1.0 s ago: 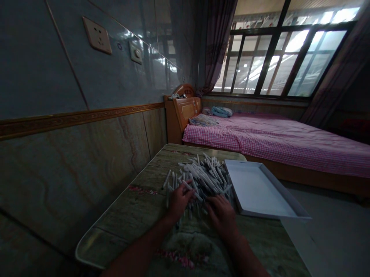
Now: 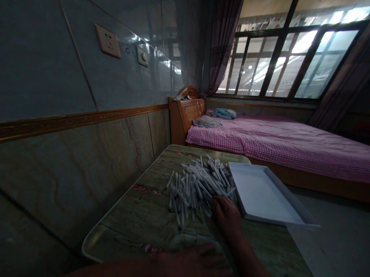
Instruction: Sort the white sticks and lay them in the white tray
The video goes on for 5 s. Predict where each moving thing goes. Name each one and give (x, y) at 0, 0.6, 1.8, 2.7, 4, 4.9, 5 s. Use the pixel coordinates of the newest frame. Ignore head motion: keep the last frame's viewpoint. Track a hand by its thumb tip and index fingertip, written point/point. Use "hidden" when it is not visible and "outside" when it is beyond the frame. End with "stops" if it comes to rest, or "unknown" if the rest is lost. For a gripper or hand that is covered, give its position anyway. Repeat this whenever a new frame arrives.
white stick: hidden hidden (194, 204) (194, 204) (188, 194) stops
right hand: (216, 201)/(212, 200) (193, 225)/(190, 224) (207, 203)/(204, 207) (208, 203)/(205, 203) (205, 203)/(201, 204) (209, 202)/(207, 198) (207, 202)/(205, 201)

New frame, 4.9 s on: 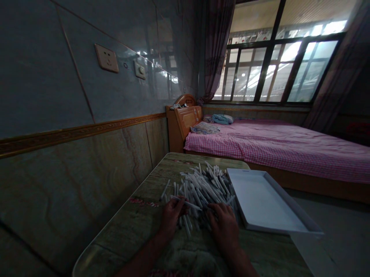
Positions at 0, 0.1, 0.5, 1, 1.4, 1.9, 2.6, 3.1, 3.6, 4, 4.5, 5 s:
white stick: (186, 203) (187, 204) (166, 193) (177, 200) hidden hidden hidden hidden hidden hidden hidden hidden
white stick: hidden hidden hidden hidden hidden hidden hidden hidden (174, 215) (188, 206) stops
left hand: (185, 199)/(184, 200) (187, 200)/(186, 201) (167, 189)/(169, 193) (188, 197)/(187, 193) (176, 202)/(174, 203) (181, 214)/(177, 211) (183, 218)/(180, 211) (178, 218)/(180, 206) (184, 206)/(184, 201) (198, 211)/(195, 209) (194, 205)/(192, 208) (194, 208)/(192, 208)
right hand: (210, 212)/(207, 208) (207, 213)/(205, 211) (211, 212)/(210, 215) (212, 211)/(214, 217) (202, 223)/(201, 226) (199, 231)/(199, 233) (202, 226)/(197, 226) (198, 230)/(196, 230) (200, 224)/(196, 222) (205, 214)/(205, 224) (203, 215)/(202, 220) (204, 216)/(201, 217)

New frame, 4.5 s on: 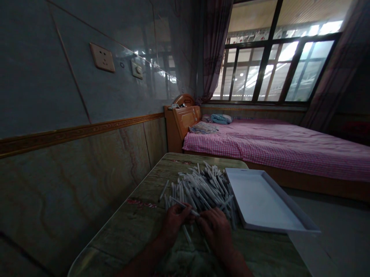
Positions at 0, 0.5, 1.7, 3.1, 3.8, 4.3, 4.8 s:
white stick: (186, 207) (186, 207) (186, 207) (185, 206) (184, 205) (173, 196) hidden
left hand: (192, 206)/(190, 208) (192, 208)/(190, 208) (192, 208)/(190, 208) (189, 202)/(187, 205) (191, 203)/(188, 207) (179, 199)/(177, 193) (166, 200)/(167, 197)
right hand: (201, 216)/(200, 221) (202, 216)/(199, 217) (202, 214)/(199, 217) (202, 215)/(202, 220) (202, 216)/(200, 220) (210, 214)/(210, 221) (200, 223)/(199, 223)

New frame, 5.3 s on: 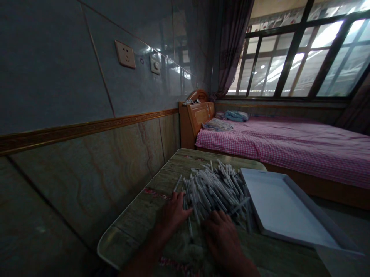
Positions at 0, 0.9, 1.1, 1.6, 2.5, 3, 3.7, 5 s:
white stick: (188, 219) (181, 223) (182, 206) (188, 204) (195, 208) (196, 212) (196, 209) (198, 209)
left hand: (190, 207)/(185, 195) (182, 210)/(185, 197) (183, 196)/(181, 189) (187, 195)/(185, 189) (190, 199)/(188, 195) (191, 201)/(192, 199) (194, 200)/(191, 205) (194, 200)/(192, 205)
right hand: (206, 231)/(204, 232) (208, 228)/(206, 232) (205, 233)/(204, 237) (186, 267)/(195, 261) (211, 224)/(205, 223) (208, 226)/(209, 237) (214, 220)/(212, 227) (214, 219)/(213, 223)

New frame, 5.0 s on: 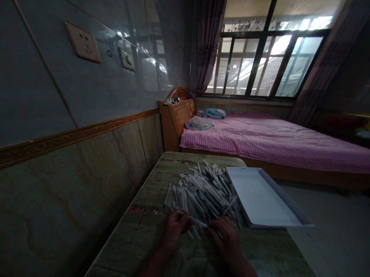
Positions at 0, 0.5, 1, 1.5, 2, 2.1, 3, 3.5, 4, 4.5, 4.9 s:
white stick: (193, 219) (192, 219) (191, 217) (188, 215) (187, 208) (191, 211) (188, 214) (188, 214) hidden hidden hidden
white stick: hidden hidden hidden hidden hidden hidden hidden (176, 211) (192, 222) stops
left hand: (189, 213)/(187, 217) (189, 213)/(185, 217) (185, 210)/(182, 214) (182, 208)/(180, 213) (186, 213)/(187, 207) (188, 217)/(192, 207) (169, 232)/(171, 214) (181, 214)/(179, 208) (200, 225)/(195, 222) stops
right hand: (209, 227)/(208, 230) (208, 228)/(206, 229) (212, 226)/(211, 222) (213, 229)/(213, 233) (222, 220)/(226, 227) (221, 220)/(225, 227) (216, 228)/(215, 232) (214, 228)/(212, 230) (211, 229)/(209, 234) (210, 230)/(208, 231) (210, 228)/(208, 231)

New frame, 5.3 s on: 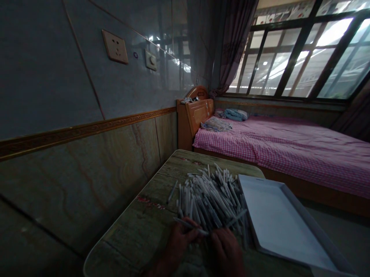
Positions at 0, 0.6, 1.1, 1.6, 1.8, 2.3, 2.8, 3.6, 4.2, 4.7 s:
white stick: (191, 226) (192, 227) (192, 227) (192, 227) (191, 225) (190, 224) (185, 218) (182, 217) hidden hidden
white stick: (172, 192) (172, 192) (172, 192) (172, 192) (172, 192) (172, 192) (172, 192) (172, 192) (172, 192) (194, 214)
left hand: (201, 230)/(196, 229) (201, 230)/(195, 227) (201, 229)/(195, 227) (201, 230)/(196, 227) (200, 227)/(195, 226) (196, 222)/(191, 223) (190, 218)/(188, 219) (178, 211)/(180, 205) (177, 192)/(174, 190) (201, 221)/(199, 218)
right hand: (213, 236)/(209, 240) (209, 235)/(208, 236) (211, 234)/(208, 236) (211, 234)/(208, 239) (210, 237)/(207, 238) (217, 230)/(213, 228) (211, 236)/(211, 241) (216, 233)/(220, 239) (212, 236)/(212, 240) (214, 236)/(210, 237)

